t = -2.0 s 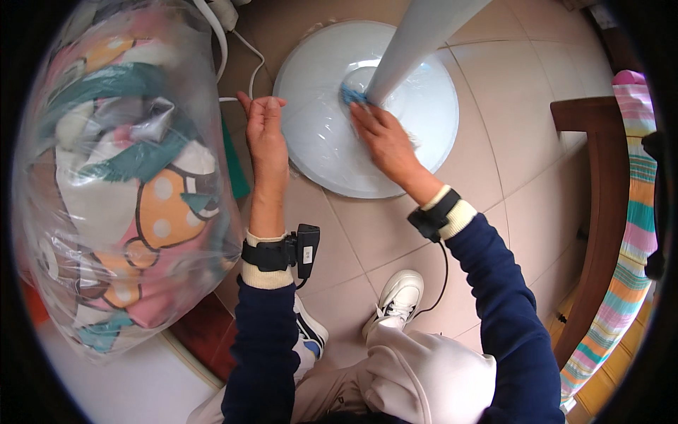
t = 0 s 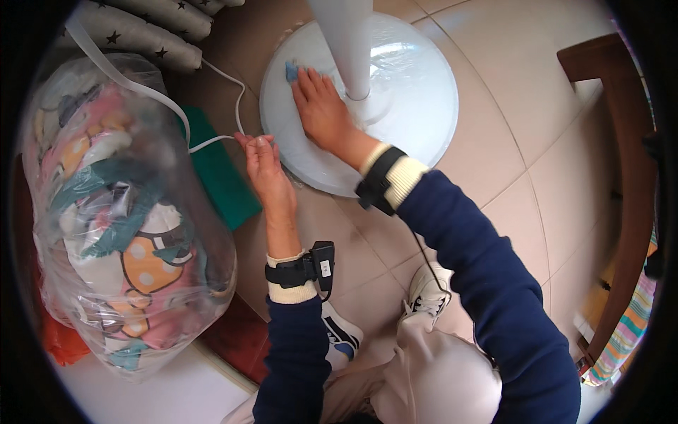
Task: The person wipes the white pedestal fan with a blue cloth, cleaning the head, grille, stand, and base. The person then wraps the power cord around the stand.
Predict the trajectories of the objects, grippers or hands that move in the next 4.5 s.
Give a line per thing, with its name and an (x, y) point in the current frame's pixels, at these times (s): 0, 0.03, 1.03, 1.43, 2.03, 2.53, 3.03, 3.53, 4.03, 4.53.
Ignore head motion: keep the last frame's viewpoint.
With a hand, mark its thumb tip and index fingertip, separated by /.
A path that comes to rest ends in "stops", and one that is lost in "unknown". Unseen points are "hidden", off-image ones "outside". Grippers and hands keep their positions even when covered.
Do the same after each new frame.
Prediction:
blue and white cloth: (293, 72) (289, 66) (404, 188) (414, 171) (380, 144) (349, 160) (324, 177) (397, 52) (340, 31) (309, 76)
white power cord: (212, 141) (212, 141) (235, 127) stops
left hand: (256, 138)/(264, 131) (255, 139)/(266, 136) (297, 143)/(309, 145) (361, 152)/(370, 159) (351, 159)/(363, 167) (300, 174)/(314, 177) (283, 185)/(295, 182) (325, 171)/(335, 172) (379, 146)/(373, 150) (385, 151)/(379, 154)
right hand: (310, 117)/(299, 92) (303, 107)/(294, 83) (413, 179)/(386, 169) (432, 136)/(405, 138) (395, 169)/(374, 151) (361, 191)/(340, 169) (328, 213)/(314, 196) (405, 78)/(386, 55) (362, 61)/(332, 46) (345, 70)/(317, 84)

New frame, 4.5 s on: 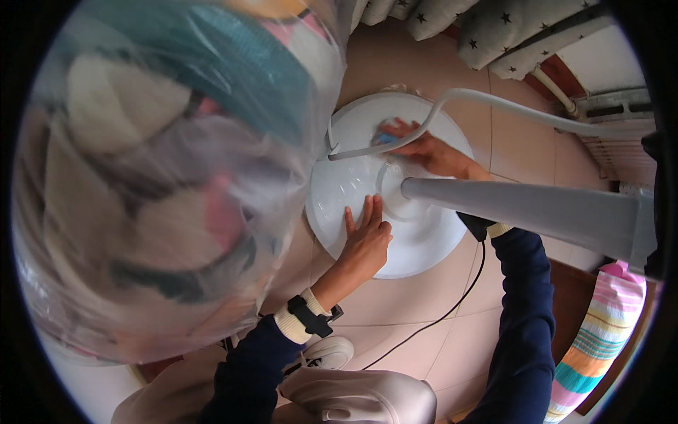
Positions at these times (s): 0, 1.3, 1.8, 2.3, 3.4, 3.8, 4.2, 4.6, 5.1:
blue and white cloth: (387, 136) (461, 154) (416, 243) (403, 293) (371, 172) (346, 117) (305, 194) (361, 267) (442, 232)
left hand: (385, 239)/(378, 237) (382, 232)/(379, 227) (380, 214)/(375, 214) (328, 192)/(327, 177) (300, 215)/(305, 206) (281, 228)/(288, 226) (281, 224)/(288, 216) (313, 228)/(318, 215) (381, 200)/(374, 198)
right hand: (411, 158)/(388, 149) (462, 159)/(471, 144) (426, 240)/(437, 247) (418, 285)/(392, 270) (376, 194)/(389, 164) (346, 128)/(348, 109) (315, 221)/(308, 208) (370, 281)/(362, 271) (432, 242)/(440, 224)

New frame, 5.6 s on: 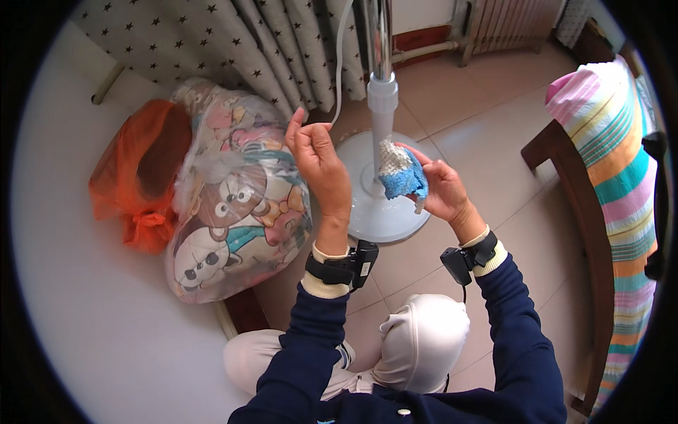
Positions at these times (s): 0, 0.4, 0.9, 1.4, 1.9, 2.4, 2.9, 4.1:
blue and white cloth: (402, 174) (411, 134) (428, 82) (418, 103) (435, 131) (438, 96) outside hidden
white power cord: (337, 111) (337, 111) (337, 111) (337, 111) (337, 111) (337, 111) (337, 111) (364, 110)
left hand: (318, 128)/(330, 131) (339, 86)/(352, 96) (348, 82)/(361, 86) (381, 104)/(392, 110) (380, 114)/(393, 118) (349, 85)/(366, 93) outside (368, 144)/(370, 156)
right hand: (423, 170)/(397, 147) (431, 141)/(416, 111) (445, 90)/(444, 58) (454, 81)/(449, 73) (476, 107)/(459, 116) (500, 76)/(451, 57) outside (357, 177)/(350, 166)

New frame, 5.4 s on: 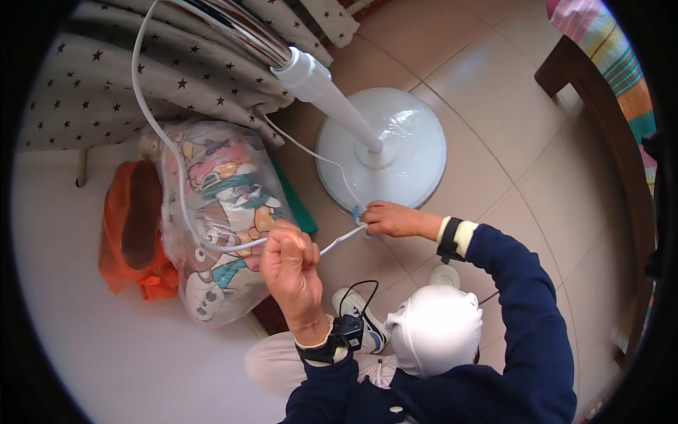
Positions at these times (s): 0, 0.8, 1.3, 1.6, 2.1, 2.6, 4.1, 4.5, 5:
blue and white cloth: (360, 216) (348, 164) (341, 154) (327, 167) (313, 177) (292, 171) (417, 165) (410, 203) (394, 223)
white power cord: (337, 241) (332, 230) (308, 258) (302, 273) (301, 280) (302, 226) (322, 175) (317, 143) (316, 206)
left hand: (283, 240)/(299, 252) (275, 266)/(285, 259) (348, 213)/(346, 213) (333, 207)/(334, 212) (335, 217)/(337, 224) (303, 248)/(306, 256) (318, 212)/(316, 215) (384, 217)/(379, 220) (366, 235)/(364, 243)
right hand: (377, 230)/(372, 231) (357, 174)/(350, 171) (356, 178)/(349, 176) (346, 189)/(343, 188) (332, 200)/(330, 197) (308, 183)/(306, 181) (422, 160)/(416, 157) (420, 216)/(411, 211) (409, 232)/(404, 228)

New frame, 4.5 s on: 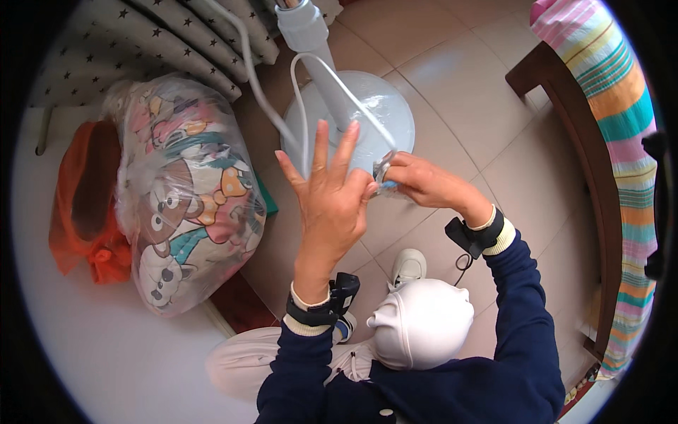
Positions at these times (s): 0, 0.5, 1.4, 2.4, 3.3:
blue and white cloth: (386, 175) (367, 195) (405, 176) (423, 163) (458, 165)
white power cord: (300, 101) (295, 164) (210, 156) (253, 139) (262, 108)
left hand: (364, 183)/(359, 185) (351, 195)/(346, 206) (233, 186)/(249, 203) (293, 169)/(291, 178) (396, 114)/(401, 130)
right hand: (395, 188)/(386, 182) (383, 205)/(379, 200) (410, 175)/(402, 172) (443, 154)/(422, 143) (482, 160)/(458, 144)

